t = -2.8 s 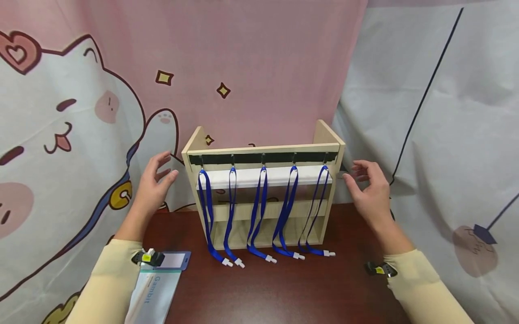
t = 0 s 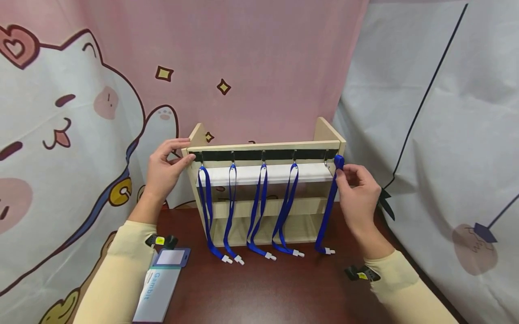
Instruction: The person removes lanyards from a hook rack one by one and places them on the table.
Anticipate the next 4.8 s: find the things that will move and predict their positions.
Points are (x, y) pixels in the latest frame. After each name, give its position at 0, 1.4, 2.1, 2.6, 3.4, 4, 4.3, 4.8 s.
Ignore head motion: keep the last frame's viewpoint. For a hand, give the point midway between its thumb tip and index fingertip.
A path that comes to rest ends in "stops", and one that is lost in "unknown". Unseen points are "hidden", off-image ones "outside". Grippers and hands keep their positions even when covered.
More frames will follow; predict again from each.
blue lanyard with white clip: (328, 207) (355, 170) (348, 165) (348, 175) (344, 196) (341, 208) (339, 216) (340, 221)
right hand: (347, 169) (371, 129) (363, 129) (360, 139) (352, 165) (349, 184) (348, 191) (347, 199)

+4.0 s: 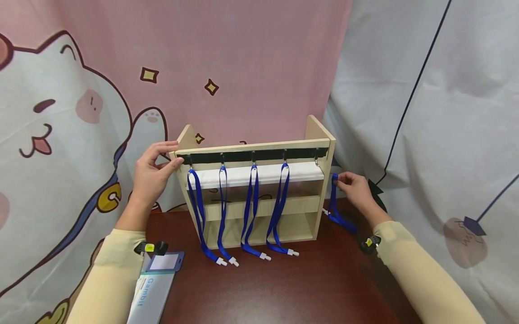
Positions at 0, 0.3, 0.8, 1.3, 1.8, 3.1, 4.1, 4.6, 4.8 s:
blue lanyard with white clip: (334, 206) (334, 214) (334, 218) (334, 219) (335, 221) stops
right hand: (342, 181) (341, 188) (341, 197) (344, 204) (344, 210) (340, 209) (340, 204) (337, 202) (331, 203)

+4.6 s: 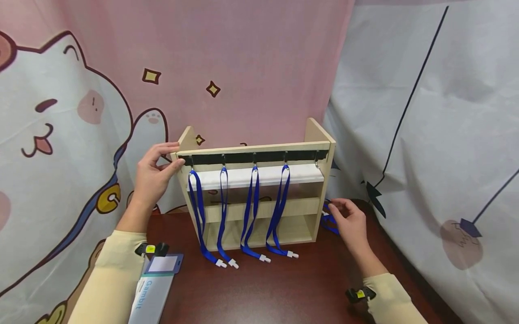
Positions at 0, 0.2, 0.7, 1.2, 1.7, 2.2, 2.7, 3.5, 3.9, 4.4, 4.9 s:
blue lanyard with white clip: (277, 212) (277, 212) (277, 212) (277, 212) (278, 211) (278, 210) (280, 208) (288, 201) (297, 194) (318, 196) (340, 201)
right hand: (337, 203) (330, 205) (302, 208) (287, 207) (284, 205) (285, 206) (287, 206) (294, 196) (304, 190) (323, 183) (347, 181)

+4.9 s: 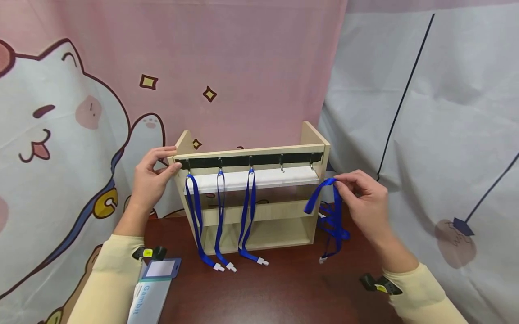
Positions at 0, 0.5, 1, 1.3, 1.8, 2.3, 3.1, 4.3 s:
blue lanyard with white clip: (336, 202) (362, 198) (378, 191) (383, 191) (377, 202) (367, 217) (366, 234) (354, 245)
right hand: (341, 181) (366, 180) (387, 172) (391, 173) (381, 185) (370, 201) (367, 219) (361, 242)

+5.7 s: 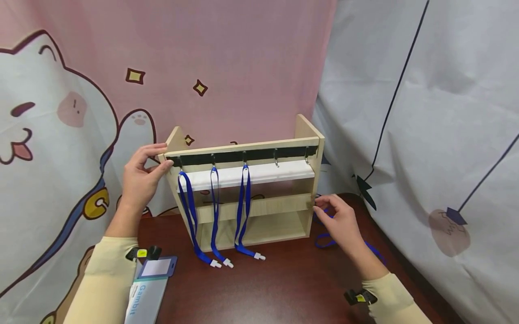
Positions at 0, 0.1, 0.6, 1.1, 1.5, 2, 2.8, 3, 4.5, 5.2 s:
blue lanyard with white clip: (243, 212) (243, 212) (243, 212) (243, 212) (243, 212) (242, 209) (246, 206) (251, 205) (305, 201) (330, 214)
right hand: (321, 206) (313, 204) (275, 205) (253, 201) (245, 200) (246, 199) (251, 198) (255, 194) (313, 175) (338, 189)

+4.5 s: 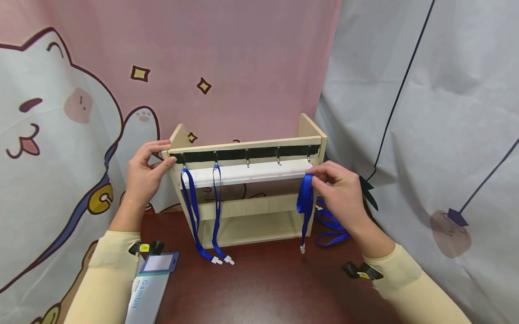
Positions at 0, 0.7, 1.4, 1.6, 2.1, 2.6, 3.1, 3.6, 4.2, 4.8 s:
blue lanyard with white clip: (307, 200) (331, 213) (329, 224) (324, 230) (321, 243) (315, 254) (312, 258) (308, 258) stops
right hand: (314, 174) (339, 189) (336, 202) (333, 206) (333, 222) (329, 236) (320, 243) (315, 246) (313, 244) (295, 225)

